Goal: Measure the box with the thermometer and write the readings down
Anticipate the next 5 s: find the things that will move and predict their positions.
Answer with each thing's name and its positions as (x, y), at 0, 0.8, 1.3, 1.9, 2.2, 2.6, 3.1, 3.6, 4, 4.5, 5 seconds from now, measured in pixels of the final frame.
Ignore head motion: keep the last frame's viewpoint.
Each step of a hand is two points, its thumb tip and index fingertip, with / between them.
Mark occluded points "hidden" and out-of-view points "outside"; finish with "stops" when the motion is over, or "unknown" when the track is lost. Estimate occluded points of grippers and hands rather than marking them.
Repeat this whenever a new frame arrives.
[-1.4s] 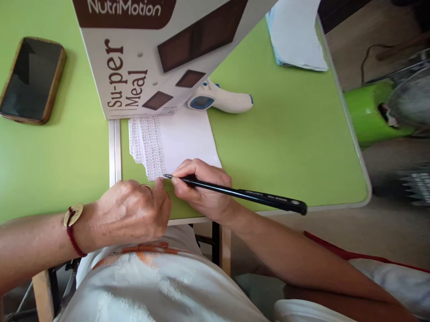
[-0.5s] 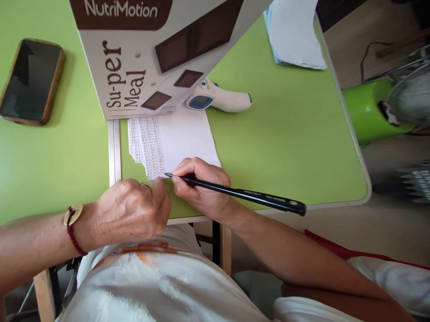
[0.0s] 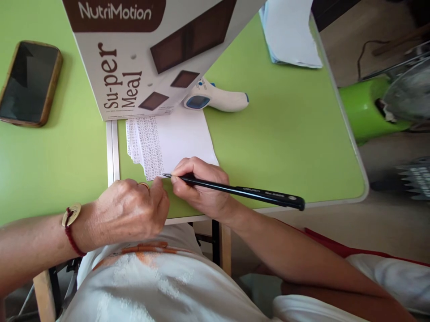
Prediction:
white NutriMotion Super Meal box: (155, 48) (155, 48) (155, 48) (155, 48) (155, 48) (155, 48) (146, 47) (139, 53) (151, 55) (150, 58) (151, 59)
white and blue infrared thermometer: (214, 97) (214, 97) (214, 97) (214, 97) (214, 97) (214, 97) (210, 92) (201, 134) (181, 139) stops
black pen: (234, 191) (235, 192) (236, 189) (244, 193) (209, 159) (189, 148) stops
left hand: (149, 196)/(151, 203) (150, 195)/(150, 205) (149, 196)/(151, 206) (148, 196)/(149, 207) (149, 194)/(147, 204) (136, 132)/(100, 133) (116, 104)/(52, 22) (113, 88)/(64, 58) (118, 95)/(73, 58) (118, 99)/(76, 58) (119, 101)/(78, 56)
right hand: (175, 177)/(178, 185) (176, 178)/(179, 186) (177, 176)/(180, 184) (181, 174)/(184, 182) (202, 130)/(183, 137) (201, 120)/(181, 123) (200, 107)/(202, 85) (184, 167)/(173, 152) (165, 165)/(168, 161) (164, 166)/(169, 162) (163, 170)/(168, 162)

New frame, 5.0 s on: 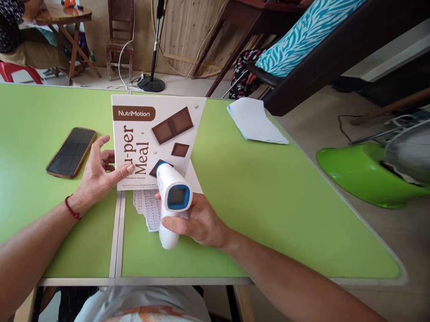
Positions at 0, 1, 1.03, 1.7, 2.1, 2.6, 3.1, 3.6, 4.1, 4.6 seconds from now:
white NutriMotion Super Meal box: (157, 141) (147, 134) (147, 134) (154, 137) stops
white and blue infrared thermometer: (173, 200) (200, 167) (200, 166) (211, 173) stops
black pen: (189, 201) (189, 201) (189, 201) (207, 210) (220, 250) (232, 259) (228, 260) (231, 258) (230, 259) (235, 260)
left hand: (133, 168)/(112, 138) (131, 166)/(108, 127) (131, 167)/(110, 127) (157, 215)/(160, 194) (157, 221)/(159, 206) (157, 220)/(159, 212) stops
right hand: (161, 221)/(166, 215) (208, 178)/(198, 165) (209, 179)/(198, 167) (201, 218)/(184, 201) (188, 232)/(173, 226) (175, 233)/(181, 240) (174, 234)/(179, 242) (176, 233)/(181, 241) stops

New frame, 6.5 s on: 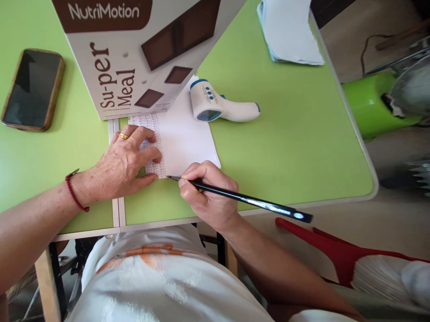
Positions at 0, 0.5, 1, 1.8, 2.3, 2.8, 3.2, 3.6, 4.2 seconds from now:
white NutriMotion Super Meal box: (146, 45) (146, 45) (146, 45) (133, 45) outside outside stops
white and blue infrared thermometer: (222, 106) (222, 106) (222, 106) (222, 106) (222, 106) (222, 106) (205, 118) (243, 76) (243, 76)
black pen: (239, 197) (212, 154) (211, 156) (188, 163) (191, 183) (208, 173) (228, 127) (219, 130) (207, 132)
stack of white sheets with handwritten numbers: (176, 139) (176, 139) (176, 139) (176, 139) (162, 156) (175, 163) (179, 160) (176, 173) (171, 190)
left hand: (154, 171)/(155, 163) (149, 173)/(151, 164) (117, 130)/(118, 132) (111, 107)/(61, 39) (96, 90)/(25, 26) (88, 93)/(59, 68) (138, 142)/(138, 120) (138, 153)/(142, 125) (138, 167)/(143, 118)
right hand: (181, 181)/(188, 188) (194, 133)/(180, 133) (198, 134)/(179, 133) (170, 169)/(174, 153) (174, 189)/(176, 171) (188, 158)/(192, 158) (214, 129)/(213, 118) (193, 128)/(205, 115) (189, 134)/(192, 121)

